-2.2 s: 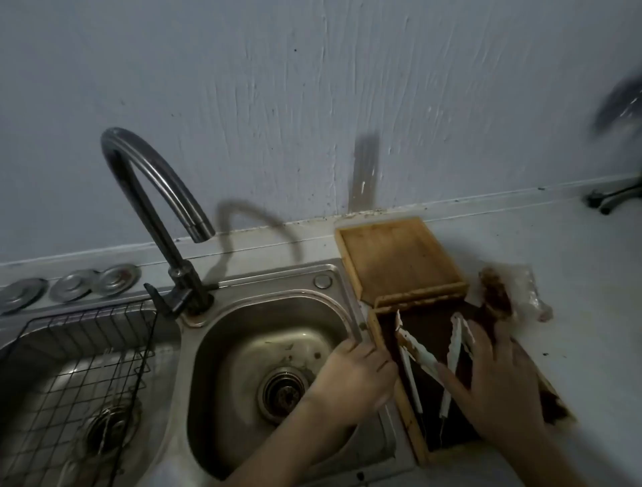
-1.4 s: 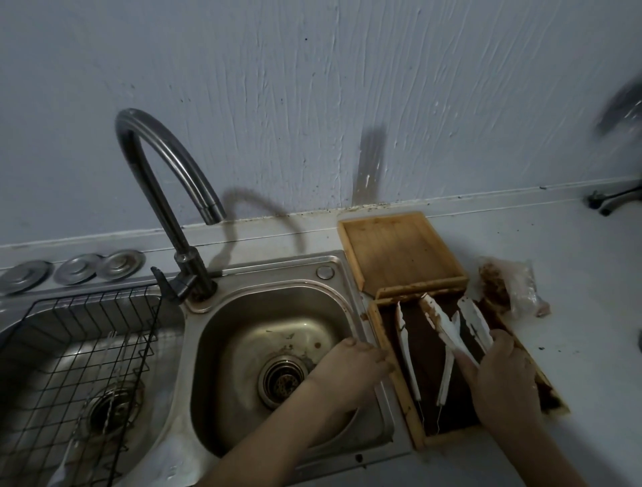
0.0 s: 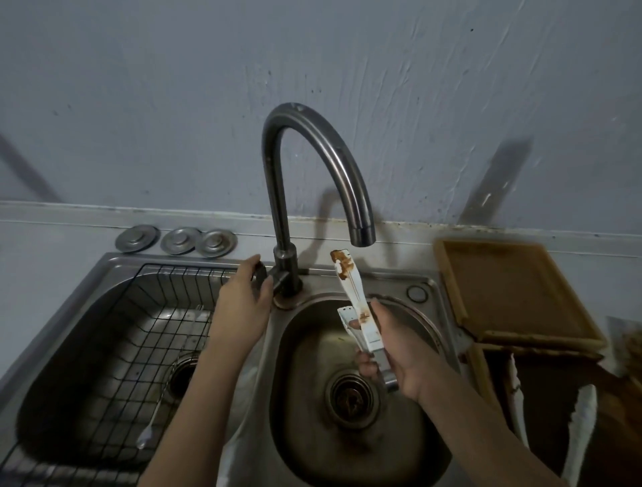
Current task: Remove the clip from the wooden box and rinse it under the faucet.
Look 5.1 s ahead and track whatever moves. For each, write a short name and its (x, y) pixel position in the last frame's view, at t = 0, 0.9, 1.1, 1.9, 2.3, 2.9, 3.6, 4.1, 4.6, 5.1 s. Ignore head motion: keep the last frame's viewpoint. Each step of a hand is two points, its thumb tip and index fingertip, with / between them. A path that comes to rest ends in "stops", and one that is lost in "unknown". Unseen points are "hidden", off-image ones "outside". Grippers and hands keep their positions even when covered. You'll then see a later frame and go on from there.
white tongs: (362, 316) (356, 318) (354, 317) (332, 322) (337, 321) (323, 329) (327, 343) (319, 345) (316, 348) (323, 330)
metal faucet lever: (261, 275) (257, 281) (256, 281) (260, 288) stops
left hand: (269, 276)/(257, 253) (253, 270)/(257, 273) (251, 274)/(254, 279) (343, 342)/(353, 345) (331, 344)/(342, 358) (332, 363)/(342, 350) (323, 347)/(311, 373) (315, 346)/(305, 377) (309, 348)/(302, 380) (317, 335)/(305, 368)
right hand: (365, 301)/(342, 325) (361, 297)/(333, 324) (361, 298)/(332, 324) (339, 310)/(320, 327) (331, 310)/(331, 323) (343, 355)/(324, 327) (360, 353)/(342, 317) (337, 356)/(319, 312) (342, 359)/(316, 311) (321, 305)/(351, 272)

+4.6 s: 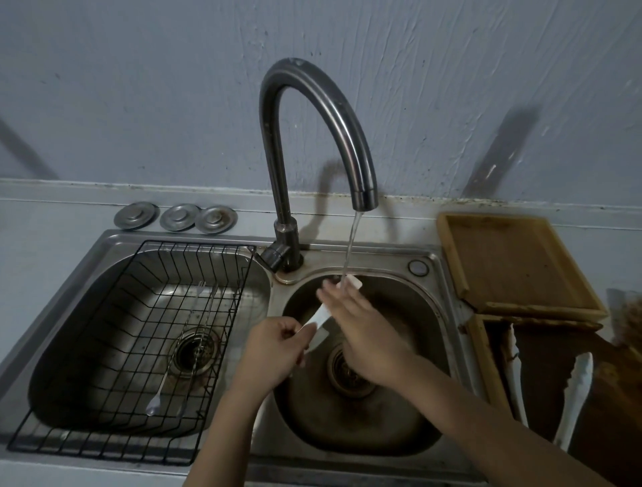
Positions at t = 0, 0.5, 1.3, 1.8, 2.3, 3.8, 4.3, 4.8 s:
white tongs: (321, 318) (327, 301) (341, 296) (351, 315) (339, 293) (362, 344) (376, 332) (383, 312)
left hand: (314, 319)/(307, 349) (322, 306)/(310, 338) (355, 324)/(360, 312) (358, 314)/(360, 322) (351, 314)/(350, 304) (333, 324)/(327, 296) (310, 297)/(327, 303) (332, 289)/(341, 275)
right hand: (347, 329)/(320, 282) (325, 276)/(355, 244) (345, 297)/(330, 303) (363, 333)/(351, 352) (352, 291)/(334, 326) (375, 345)/(369, 359) (375, 356)/(402, 303) (399, 339)/(415, 315)

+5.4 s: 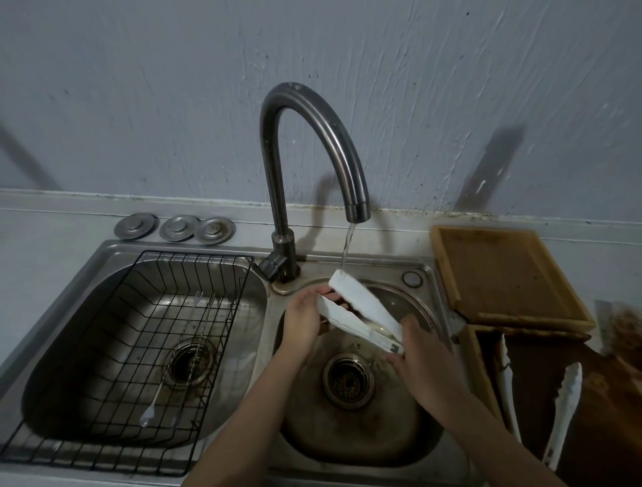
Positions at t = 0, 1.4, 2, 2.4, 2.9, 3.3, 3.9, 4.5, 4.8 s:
white tongs: (367, 319) (337, 309) (341, 304) (341, 319) (344, 312) (352, 315) (318, 275) (327, 300) (334, 303)
left hand: (316, 290)/(333, 295) (302, 278)/(315, 279) (307, 265)/(321, 274) (292, 278)/(312, 297) (327, 277)/(331, 284) (308, 284)/(321, 291) (247, 258)/(259, 259) (319, 319)/(335, 319) (326, 318)/(340, 318)
right hand: (381, 346)/(396, 332) (362, 319)/(355, 293) (356, 339)/(355, 311) (352, 336)/(344, 308) (351, 328)/(348, 296) (360, 335)/(363, 307) (360, 287)/(365, 265) (314, 265)/(320, 273) (324, 263)/(330, 270)

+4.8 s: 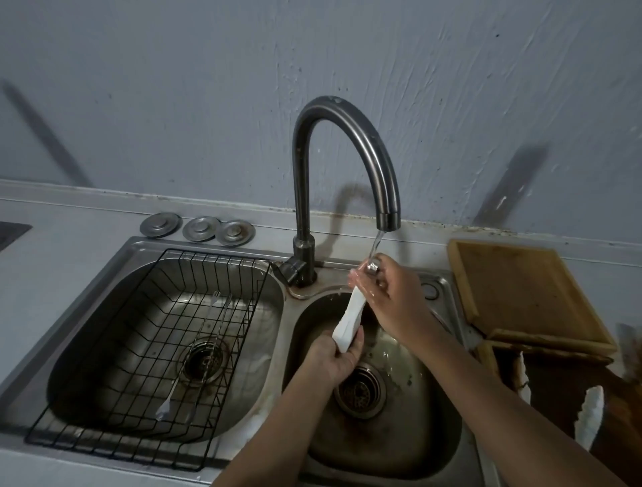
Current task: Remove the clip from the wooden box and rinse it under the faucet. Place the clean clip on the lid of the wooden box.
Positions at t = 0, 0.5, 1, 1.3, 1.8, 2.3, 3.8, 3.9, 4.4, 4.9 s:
white tongs: (354, 309) (345, 329) (344, 302) (371, 260) (372, 338) (379, 323) (536, 294) (534, 294) (523, 287) (525, 294)
metal faucet lever: (281, 272) (281, 272) (281, 266) (288, 253) (283, 257) (282, 258) hidden hidden hidden (283, 264)
left hand: (342, 324)/(357, 326) (304, 317)/(311, 314) (290, 267)/(281, 267) (288, 259)/(285, 255) (286, 266)/(279, 257) (290, 270)/(280, 259) (465, 319)/(489, 291) (464, 315)/(489, 288) (467, 316)/(487, 292) (458, 321)/(480, 299)
right hand: (349, 269)/(354, 276) (365, 331)/(358, 301) (356, 313)/(348, 309) (384, 278)/(375, 253) (372, 346)/(393, 309) (372, 345)/(400, 303) (531, 304)/(555, 288) (528, 301)/(553, 286) (518, 293)/(542, 283) (608, 282)/(610, 270)

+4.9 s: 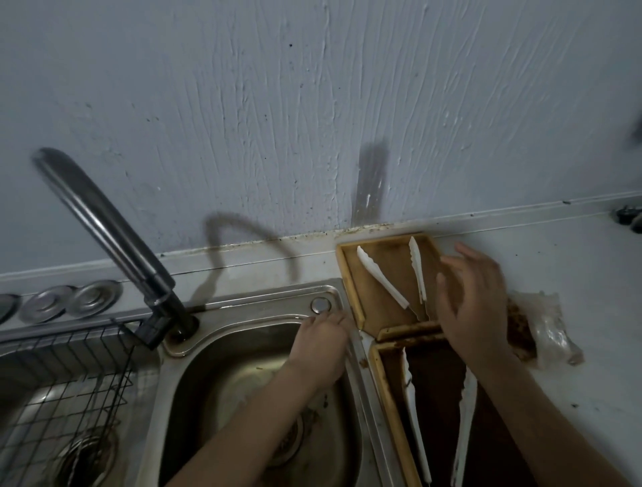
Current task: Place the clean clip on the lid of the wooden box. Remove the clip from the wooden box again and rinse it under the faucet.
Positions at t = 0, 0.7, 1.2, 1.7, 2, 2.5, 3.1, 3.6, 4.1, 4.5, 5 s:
white tongs: (440, 427) (439, 412) (450, 383) (312, 393) (271, 401) (256, 394) (256, 399) (248, 401) (241, 363) (233, 361) (202, 378)
metal faucet lever: (136, 334) (136, 334) (136, 334) (136, 334) (136, 334) (129, 330) (128, 337) (129, 345) stops
left hand: (337, 340)/(356, 310) (361, 433)/(403, 407) (343, 402)/(385, 375) (210, 369)/(231, 345) (120, 353)/(87, 323) (111, 317)/(118, 318) (100, 336)/(116, 326) (178, 380)/(150, 360) (221, 369)/(230, 363) (212, 371)/(213, 362) (173, 371)/(179, 363)
right hand: (442, 273)/(445, 259) (405, 427)/(442, 406) (427, 379)/(454, 353) (307, 382)/(291, 389) (273, 376)/(244, 401) (247, 378)/(235, 386) (249, 381)/(233, 390) (243, 383)/(219, 400) (243, 374)/(250, 390) (237, 405)/(243, 386) (220, 396)/(212, 403)

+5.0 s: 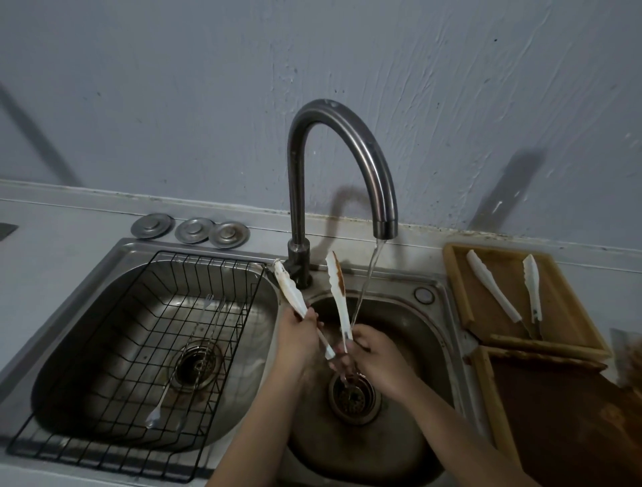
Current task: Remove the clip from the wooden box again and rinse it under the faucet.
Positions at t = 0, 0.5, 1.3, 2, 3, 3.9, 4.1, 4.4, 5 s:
white tongs: (328, 321) (338, 325) (396, 362) (406, 364) (400, 363) (374, 331) (379, 328) (398, 340) (394, 354)
left hand: (310, 308)/(315, 303) (321, 316)/(328, 308) (361, 315)/(365, 338) (349, 318)/(365, 331) (345, 314)/(352, 338) (339, 309)/(343, 310) (328, 307)/(337, 309) (352, 325)/(354, 328) (343, 333)/(335, 340)
right hand: (346, 340)/(339, 343) (340, 346)/(342, 342) (381, 361)/(402, 365) (400, 364)/(402, 391) (404, 363)/(410, 393) (362, 331)/(368, 353) (373, 353)/(396, 340) (396, 367)/(417, 346) (396, 386)/(417, 370)

